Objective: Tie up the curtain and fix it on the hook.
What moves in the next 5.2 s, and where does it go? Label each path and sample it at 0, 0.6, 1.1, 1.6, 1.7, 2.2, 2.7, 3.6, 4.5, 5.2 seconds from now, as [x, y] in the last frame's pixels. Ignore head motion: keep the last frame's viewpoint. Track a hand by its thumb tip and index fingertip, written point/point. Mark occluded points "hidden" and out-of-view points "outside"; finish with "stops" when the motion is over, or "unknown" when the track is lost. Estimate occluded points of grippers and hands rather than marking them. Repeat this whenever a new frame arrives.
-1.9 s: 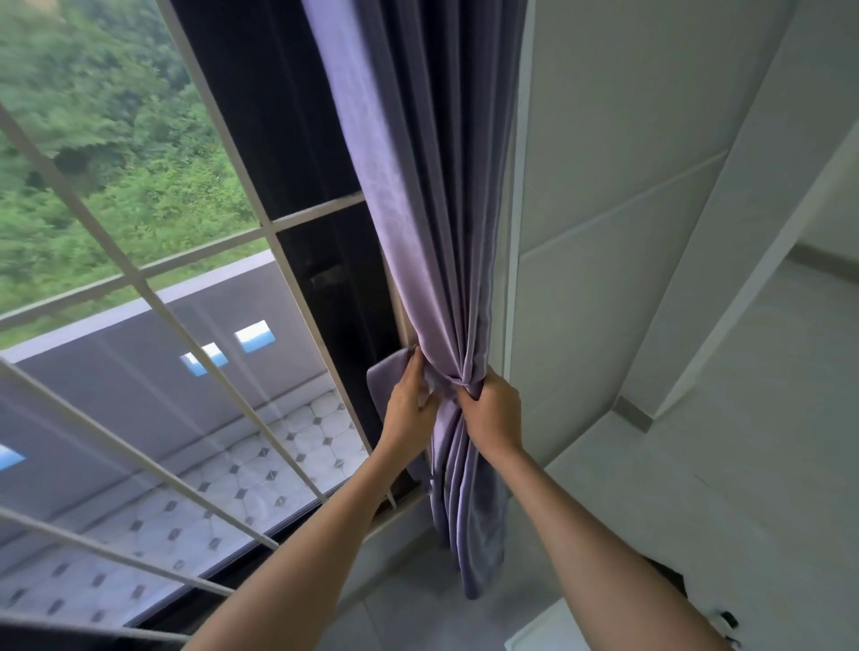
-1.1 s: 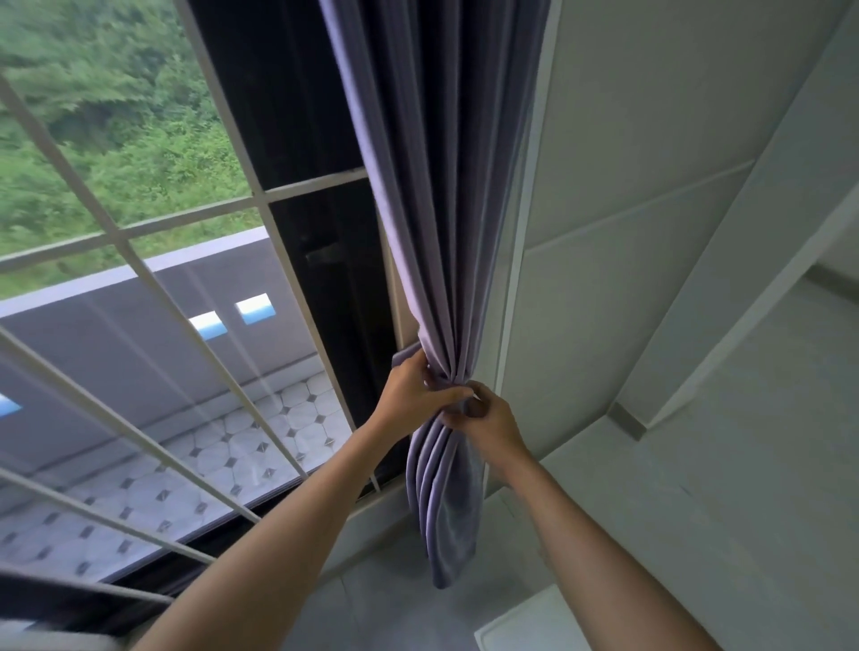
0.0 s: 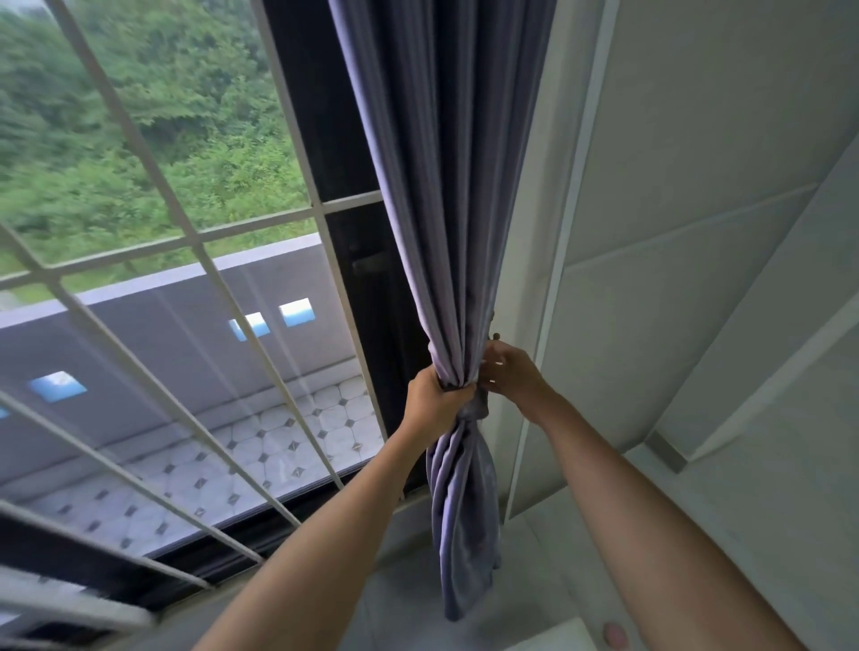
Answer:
purple pleated curtain: [451, 262] [460, 258] [449, 264] [466, 262] [455, 263] [456, 273] [453, 276] [462, 289] [465, 295] [481, 293]
purple fabric tieback: [476, 399] [475, 395] [508, 367] [520, 408] [505, 423] [456, 456] [450, 456] [426, 425] [431, 415] [457, 422]
left hand: [471, 384]/[465, 378] [474, 385]/[471, 376] [461, 380]/[449, 387] [461, 396]/[451, 384] [452, 394]/[442, 377] [434, 415]/[438, 393] [442, 422]/[412, 418] [394, 417]/[411, 422] [386, 383]/[398, 379] [431, 395]/[450, 404]
right hand: [482, 369]/[465, 357] [475, 359]/[474, 352] [519, 370]/[512, 352] [540, 410]/[527, 398] [516, 431]/[511, 425] [461, 470]/[457, 466] [445, 465]/[441, 460] [423, 427]/[461, 389] [437, 435]/[459, 398] [455, 436]/[475, 402]

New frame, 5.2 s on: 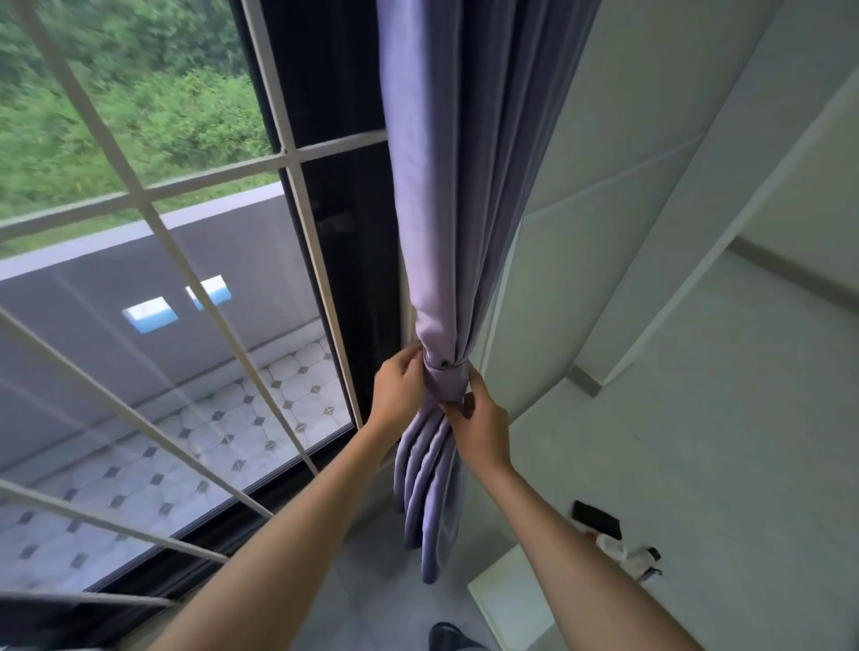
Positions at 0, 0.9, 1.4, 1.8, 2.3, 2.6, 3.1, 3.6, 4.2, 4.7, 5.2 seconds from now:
purple pleated curtain: [456, 248] [411, 223] [405, 214] [414, 219] [413, 224] [407, 223] [398, 229] [401, 229] [425, 242] [431, 238] [415, 236]
purple fabric tieback: [447, 380] [445, 358] [443, 353] [454, 361] [445, 362] [440, 360] [431, 360] [435, 356] [463, 369] stops
left hand: [417, 357]/[440, 364] [446, 372]/[441, 353] [438, 369]/[437, 347] [449, 377]/[444, 350] [445, 375]/[439, 352] [440, 375]/[434, 350] [434, 372]/[427, 348] [439, 372]/[420, 348] [422, 406]/[416, 425] [444, 408]/[419, 407] [405, 390]/[407, 402]
right hand: [445, 394]/[460, 359] [459, 382]/[443, 378] [459, 322]/[454, 318] [472, 303]/[469, 308] [481, 285]/[473, 287] [473, 276]/[474, 275] [461, 293]/[459, 289] [457, 384]/[441, 376] [462, 413]/[463, 425] [466, 402]/[476, 401] [465, 390]/[468, 398]

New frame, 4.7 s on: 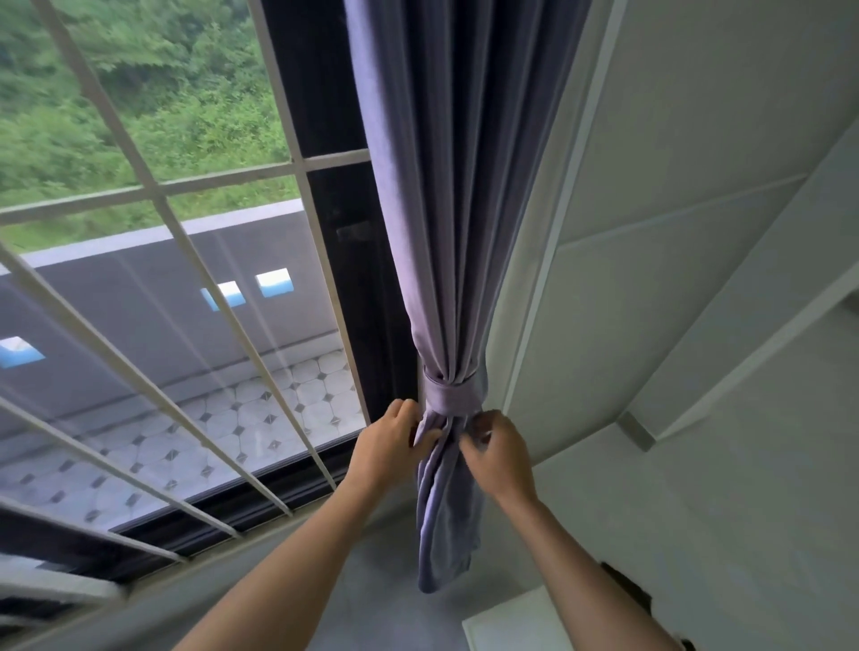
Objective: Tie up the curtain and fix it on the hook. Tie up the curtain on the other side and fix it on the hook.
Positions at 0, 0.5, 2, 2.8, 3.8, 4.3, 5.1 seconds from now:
purple pleated curtain: [451, 255] [434, 251] [447, 244] hidden hidden hidden hidden
left hand: [437, 430]/[413, 424] [403, 404]/[402, 417] [399, 435]/[398, 436] outside unknown
right hand: [461, 429]/[473, 430] [462, 416]/[464, 424] [451, 425]/[463, 444] outside unknown

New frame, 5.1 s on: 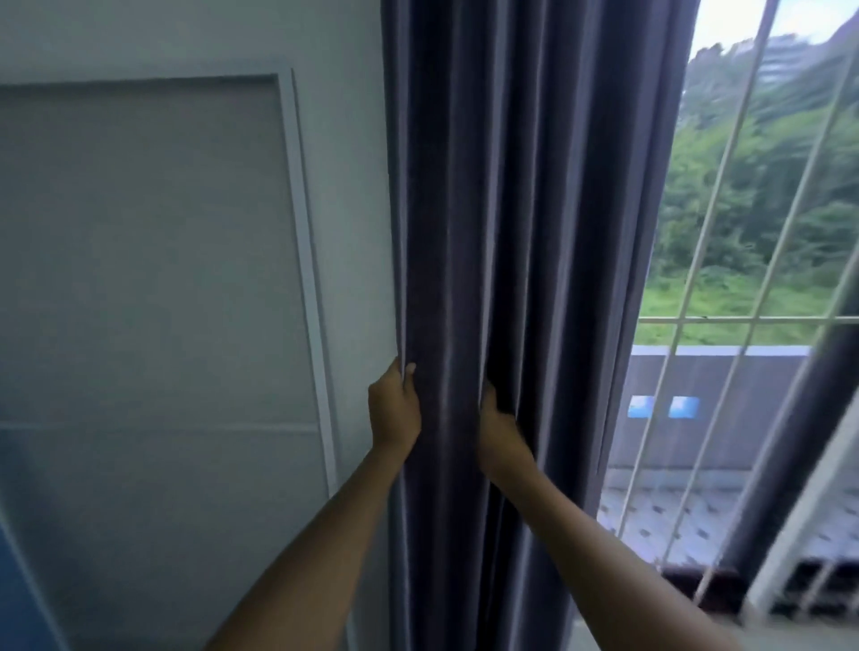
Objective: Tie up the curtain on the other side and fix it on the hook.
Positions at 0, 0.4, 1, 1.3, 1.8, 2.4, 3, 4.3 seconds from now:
purple pleated curtain: [510, 309] [523, 314] [537, 323] [530, 327] [528, 311] [541, 331] stops
left hand: [408, 364]/[415, 357] [420, 374]/[427, 354] [455, 401]/[455, 379] [435, 394]/[443, 371] [437, 394]/[443, 370] [463, 394]/[466, 375] [460, 419]/[440, 366] [463, 416]/[449, 380]
right hand: [460, 410]/[480, 385] [462, 472]/[474, 410] [446, 526]/[451, 460] [470, 484]/[486, 407] [495, 365]/[507, 325] [473, 496]/[469, 442] [480, 579]/[462, 507] [474, 507]/[464, 462]

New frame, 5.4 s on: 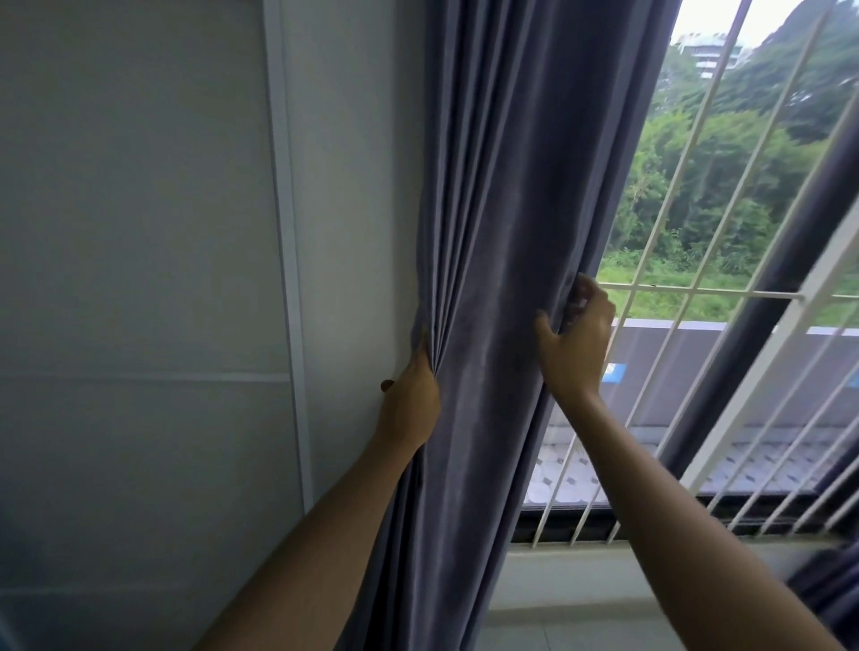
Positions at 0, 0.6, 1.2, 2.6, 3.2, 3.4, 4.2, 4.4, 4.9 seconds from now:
purple pleated curtain: [499, 289] [508, 288] [508, 289] [469, 285] [467, 294] [462, 296] [471, 310] [475, 311] [473, 327]
left hand: [425, 374]/[419, 331] [457, 365]/[437, 335] [477, 373]/[444, 335] [453, 365]/[438, 357] [474, 378]/[453, 358] [451, 380]/[443, 370] [464, 369]/[453, 375] [471, 363]/[458, 376] [485, 365]/[471, 394]
right hand: [540, 310]/[576, 279] [478, 439]/[467, 395] [444, 445]/[437, 432] [469, 452]/[453, 400] [459, 460]/[451, 453] [419, 471]/[431, 429] [461, 431]/[471, 423] [491, 444]/[480, 444] [497, 443]/[496, 423]

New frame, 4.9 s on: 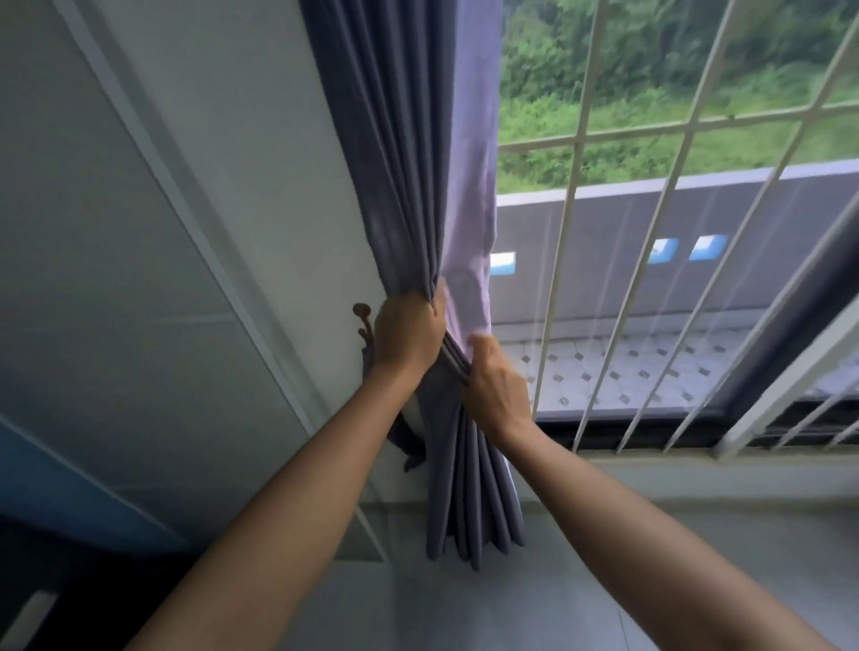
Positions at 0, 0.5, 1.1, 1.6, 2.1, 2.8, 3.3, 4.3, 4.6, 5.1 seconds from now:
purple pleated curtain: [429, 228] [445, 238] [465, 232] [471, 225] [458, 234] [473, 241] [459, 239] [440, 254] [442, 249] [441, 256]
left hand: [439, 281]/[426, 320] [468, 314]/[440, 281] [490, 314]/[466, 283] [485, 309]/[481, 307] [442, 333]/[451, 313] [488, 343]/[492, 337] [453, 348]/[447, 364] [479, 352]/[464, 344] [463, 338]/[456, 342] [450, 345]/[439, 361]
right hand: [479, 372]/[475, 348] [502, 387]/[463, 330] [524, 398]/[496, 343] [538, 406]/[509, 336] [521, 402]/[500, 344] [537, 408]/[530, 401] [520, 380]/[507, 338] [484, 396]/[474, 343] [484, 368]/[487, 350] [475, 357]/[472, 353]

